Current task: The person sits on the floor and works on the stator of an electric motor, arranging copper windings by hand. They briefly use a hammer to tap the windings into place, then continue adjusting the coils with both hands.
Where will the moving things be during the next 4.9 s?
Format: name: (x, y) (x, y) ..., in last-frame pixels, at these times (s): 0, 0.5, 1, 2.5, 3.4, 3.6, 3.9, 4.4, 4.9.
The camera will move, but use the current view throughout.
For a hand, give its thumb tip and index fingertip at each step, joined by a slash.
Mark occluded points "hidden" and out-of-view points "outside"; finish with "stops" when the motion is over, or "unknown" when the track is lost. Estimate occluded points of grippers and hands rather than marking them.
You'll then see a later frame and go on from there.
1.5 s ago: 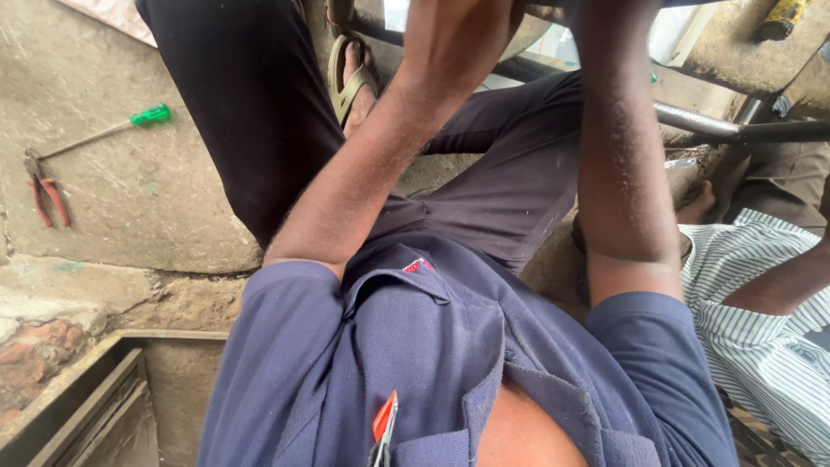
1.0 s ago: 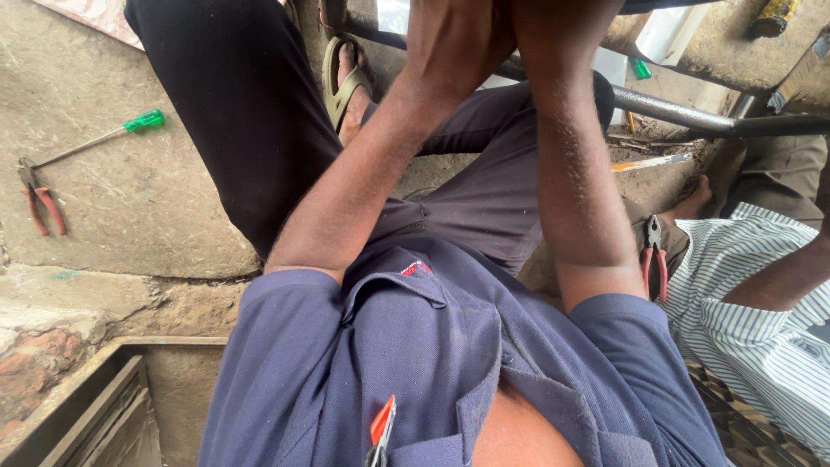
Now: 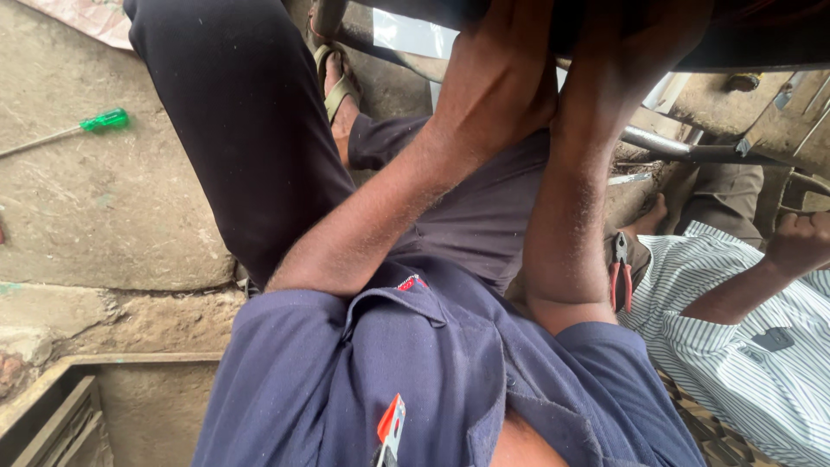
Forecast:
left hand: (536, 60)/(546, 15) (534, 48)/(540, 2) (534, 67)/(549, 4) (490, 40)/(503, 11) (486, 38)/outside (485, 40)/outside (485, 40)/outside (488, 38)/(508, 3) (487, 39)/(506, 6)
right hand: outside (600, 6)/outside (573, 19)/(597, 14) (618, 11)/(629, 26) (616, 7)/(646, 4) (617, 4)/(647, 3) (620, 9)/(641, 10) (620, 12)/(647, 2) (619, 15)/(642, 3)

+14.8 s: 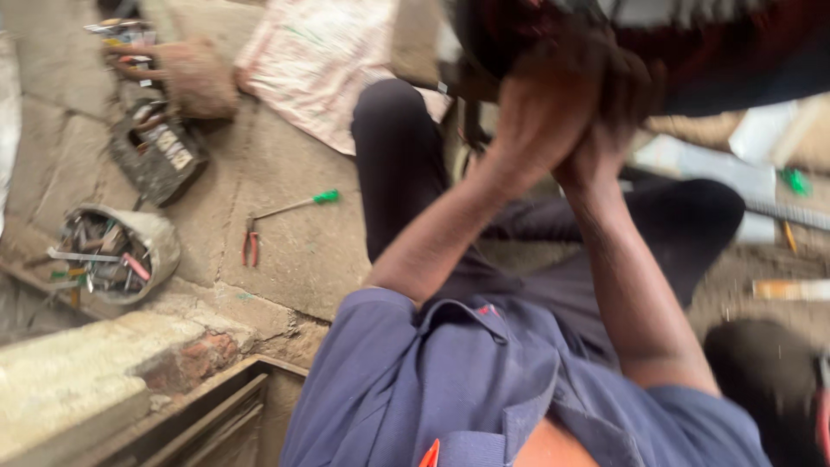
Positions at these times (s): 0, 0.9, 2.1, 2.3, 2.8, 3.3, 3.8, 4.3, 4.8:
left hand: (586, 62)/(584, 52) (582, 68)/(586, 50) (589, 69)/(595, 46) (590, 66)/(598, 41) (486, 266)/(486, 267) (342, 344)/(329, 351) (258, 226)/(230, 219) (305, 39)/(289, 6) (593, 165)/(620, 139)
right hand: (555, 96)/(595, 48) (564, 93)/(595, 55) (567, 89)/(601, 55) (570, 89)/(602, 55) (576, 94)/(600, 60) (570, 92)/(589, 62) (567, 104)/(592, 62) (577, 92)/(600, 50) (558, 94)/(579, 61)

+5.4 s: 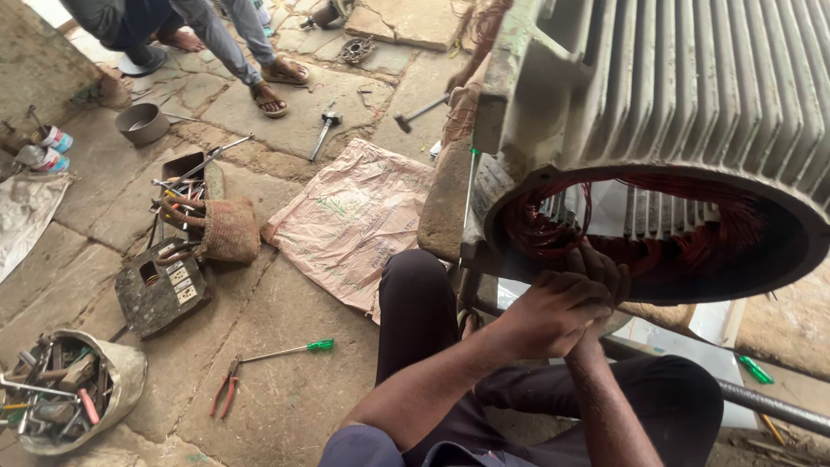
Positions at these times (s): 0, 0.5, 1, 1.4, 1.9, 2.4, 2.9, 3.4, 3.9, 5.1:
left hand: (585, 324)/(604, 312) (587, 326)/(610, 314) (598, 302)/(596, 269) (598, 304)/(590, 263) (600, 305)/(589, 262) (602, 308)/(588, 265) (605, 316)/(593, 269) (602, 319)/(595, 274) (597, 318)/(587, 270) (590, 317)/(582, 267)
right hand: (559, 263)/(575, 245) (565, 266)/(578, 248) (569, 270)/(583, 247) (571, 271)/(583, 248) (570, 269)/(582, 248) (572, 269)/(582, 251) (572, 275)/(583, 255) (566, 291)/(589, 265) (566, 285)/(580, 260) (567, 273)/(577, 254)

